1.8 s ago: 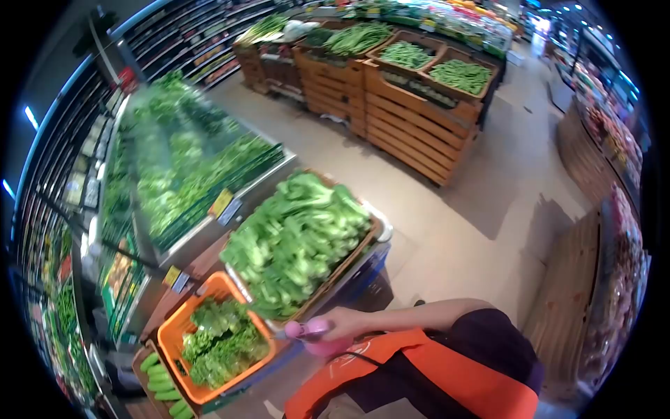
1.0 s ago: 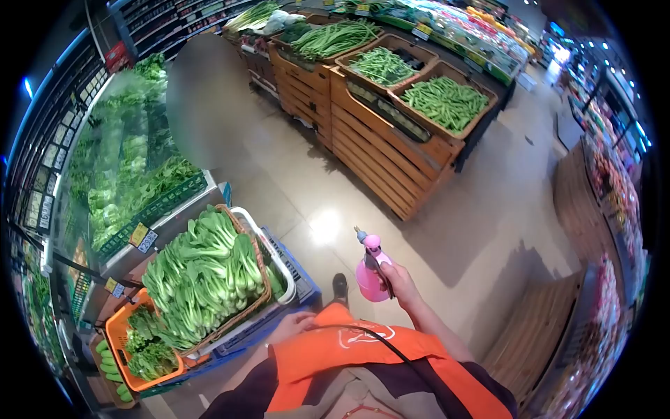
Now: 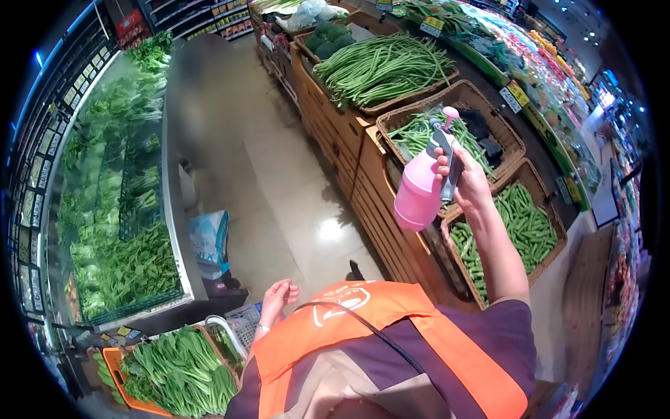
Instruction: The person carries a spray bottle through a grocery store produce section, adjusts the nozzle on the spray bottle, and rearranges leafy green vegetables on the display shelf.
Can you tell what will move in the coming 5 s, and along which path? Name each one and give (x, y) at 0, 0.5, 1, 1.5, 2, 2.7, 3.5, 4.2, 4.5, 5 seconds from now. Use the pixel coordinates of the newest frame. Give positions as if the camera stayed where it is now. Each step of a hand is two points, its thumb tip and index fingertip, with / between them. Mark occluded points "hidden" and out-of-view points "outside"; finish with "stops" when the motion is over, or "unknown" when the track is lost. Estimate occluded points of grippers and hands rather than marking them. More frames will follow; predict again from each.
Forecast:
pink spray bottle: (423, 183) (397, 105) (404, 53) (343, 54) (404, 58) (377, 89) (397, 39) (352, 52) (398, 45) (376, 115)
left hand: (285, 283)/(289, 281) (285, 197)/(290, 200) (270, 143)/(274, 147) (271, 139)/(276, 144) (270, 141)/(275, 146) (274, 139)/(278, 145) (266, 147)/(270, 153) (263, 148)/(268, 153) (266, 147)/(271, 152) (280, 145)/(284, 151)
right hand: (457, 143)/(440, 150) (411, 64)/(401, 76) (417, 18)/(411, 28) (355, 24)/(355, 40) (417, 21)/(413, 29) (396, 55)/(390, 69) (397, 4)/(397, 15) (356, 18)/(355, 28) (402, 9)/(402, 18) (412, 84)/(400, 99)

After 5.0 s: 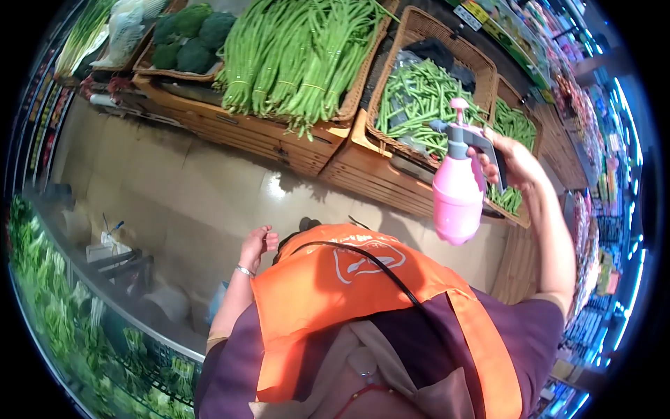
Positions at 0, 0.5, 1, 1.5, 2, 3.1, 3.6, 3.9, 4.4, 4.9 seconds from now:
pink spray bottle: (459, 191) (486, 206) (465, 160) (385, 181) (237, 308) (208, 380) (234, 417) outside outside outside
left hand: (264, 228)/(271, 228) (298, 206)/(303, 207) (309, 256)/(313, 254) (296, 298)/(299, 295) (254, 324)/(258, 317) (258, 360)/(254, 355) (225, 407)/(231, 415) (227, 416)/(234, 418) (217, 405)/(227, 401) (212, 394)/(212, 396)
right hand: (487, 127)/(474, 152) (515, 178)/(500, 188) (504, 125)/(483, 134) (414, 113)/(395, 131) (231, 300)/(243, 296) (193, 383)/(204, 378) (228, 414)/(228, 410) outside outside outside

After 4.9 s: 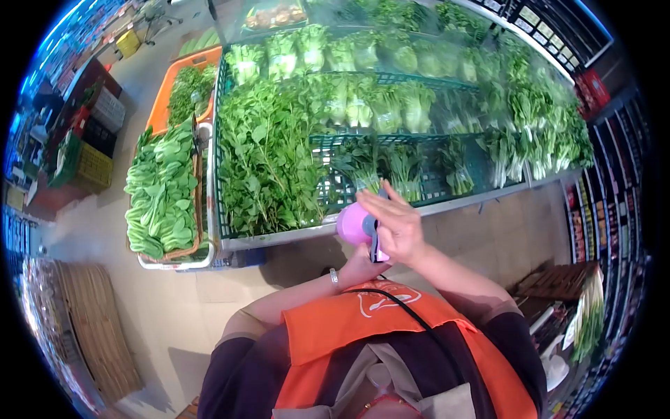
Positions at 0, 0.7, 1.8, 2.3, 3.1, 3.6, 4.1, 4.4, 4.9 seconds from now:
pink spray bottle: (359, 225) (363, 228) (365, 226) (370, 216) (492, 234) (483, 247) (453, 250) (429, 256) (362, 276)
left hand: (395, 261)/(392, 249) (404, 265)/(401, 261) (401, 268)/(402, 256) (388, 261)/(391, 247) (347, 267)/(348, 266) (376, 280)/(375, 279) (370, 306)/(369, 304) (349, 312)/(350, 309) (316, 313)/(318, 310)
right hand: (388, 222)/(363, 202) (425, 238)/(392, 224) (389, 229)/(382, 205) (375, 244)/(375, 232) (514, 218)/(502, 221) (498, 235)/(488, 241) (466, 231)/(456, 239) (439, 237)/(430, 246) (370, 249)/(365, 263)

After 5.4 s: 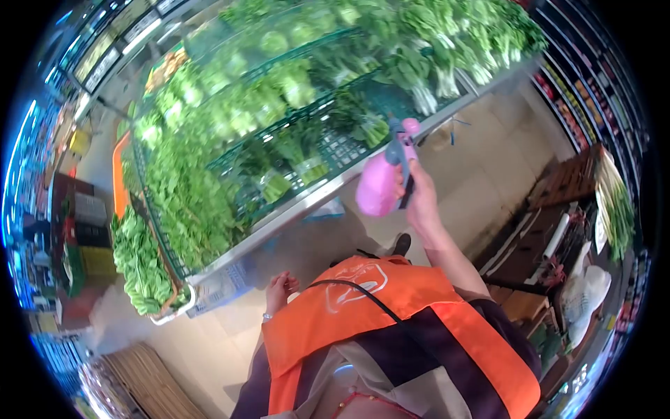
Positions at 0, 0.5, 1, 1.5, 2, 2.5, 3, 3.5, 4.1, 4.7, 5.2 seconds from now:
pink spray bottle: (382, 179) (508, 147) (512, 91) (510, 74) (519, 79) (528, 71) (522, 62) (524, 66) (539, 65) (549, 71) (547, 64)
dark green bok choy bunch: (444, 69) (444, 69) (444, 69) (444, 69) (440, 66) (431, 69) (429, 76) stops
left hand: (283, 274)/(288, 274) (390, 202)/(391, 202) (415, 169)/(416, 171) (451, 103)/(451, 107) (461, 76)/(430, 67) (455, 78)/(438, 75) (473, 54)/(455, 48) (471, 47)/(457, 46) (513, 63)/(503, 61) (511, 49)/(507, 49) (514, 53)/(508, 55)
right hand: (415, 161)/(400, 169) (521, 141)/(510, 149) (524, 83)/(516, 91) (525, 66)/(519, 71) (528, 74)/(526, 81) (533, 65)/(532, 72) (530, 55)/(528, 63) (534, 62)/(531, 69) (546, 66)/(542, 71) (556, 73)/(552, 77) (555, 64)/(551, 68)

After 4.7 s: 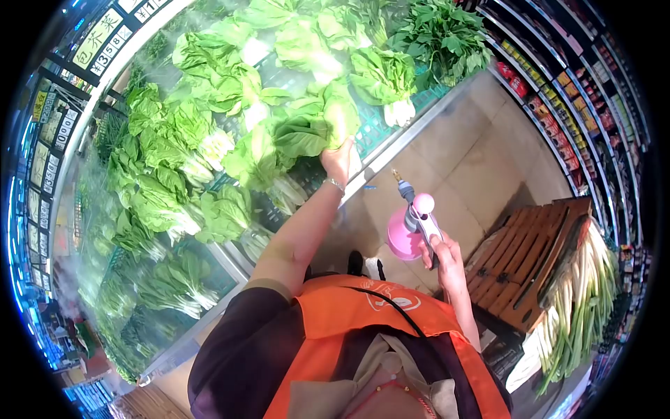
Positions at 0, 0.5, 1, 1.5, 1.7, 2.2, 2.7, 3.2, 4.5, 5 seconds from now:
pink spray bottle: (409, 230) (410, 208) (378, 215) (383, 241) (378, 245) (352, 250) (344, 252) (349, 255) (224, 310) (200, 317)
light green leafy bunch: (322, 122) (348, 108) (356, 103) stops
light green leafy bunch: (262, 159) (262, 159) (267, 158) (306, 135) (307, 132) (308, 140) stops
light green leafy bunch: (228, 216) (228, 216) (228, 216) (228, 216) (228, 216) (235, 215) (268, 171) (216, 226) stops
large light green leafy bunch: (162, 204) (162, 204) (162, 204) (162, 204) (162, 204) (162, 204) (162, 204) (161, 199) (170, 166) (170, 166)
left hand: (352, 137)/(346, 135) (376, 127)/(368, 130) (288, 184)/(259, 180) (322, 164)/(300, 157) (318, 169)/(295, 160) (258, 223)/(235, 225) (286, 196)/(269, 191) (188, 208)/(170, 222) (231, 326)/(234, 307) (214, 327)/(218, 315)
right hand: (434, 237)/(422, 241) (443, 201)/(427, 212) (415, 205)/(399, 219) (411, 238)/(406, 245) (415, 241)/(407, 246) (380, 241)/(379, 246) (374, 243)/(375, 247) (378, 244)/(379, 249) (245, 317)/(238, 305) (186, 306)/(179, 299)

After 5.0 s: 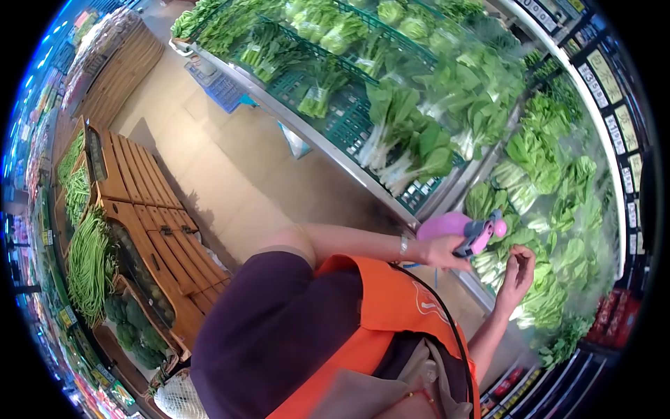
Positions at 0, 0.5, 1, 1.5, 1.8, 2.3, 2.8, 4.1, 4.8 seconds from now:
pink spray bottle: (452, 231) (448, 231) (462, 222) (457, 244) (463, 234) (460, 235) (466, 226) (481, 320) (477, 297)
left hand: (468, 268)/(464, 260) (457, 270)/(454, 265) (457, 271)/(453, 265) (454, 286)/(450, 281) (450, 282)/(454, 277) (456, 273)/(455, 266) (462, 273)/(464, 269) (387, 229)/(382, 226) (387, 227)/(384, 223)
right hand: (509, 256)/(513, 246) (489, 241)/(479, 211) (507, 249)/(499, 218) (531, 296)/(533, 253) (504, 269)/(494, 245) (533, 265)/(526, 227) (496, 248)/(491, 220) (498, 334)/(490, 327) (501, 306)/(488, 302)

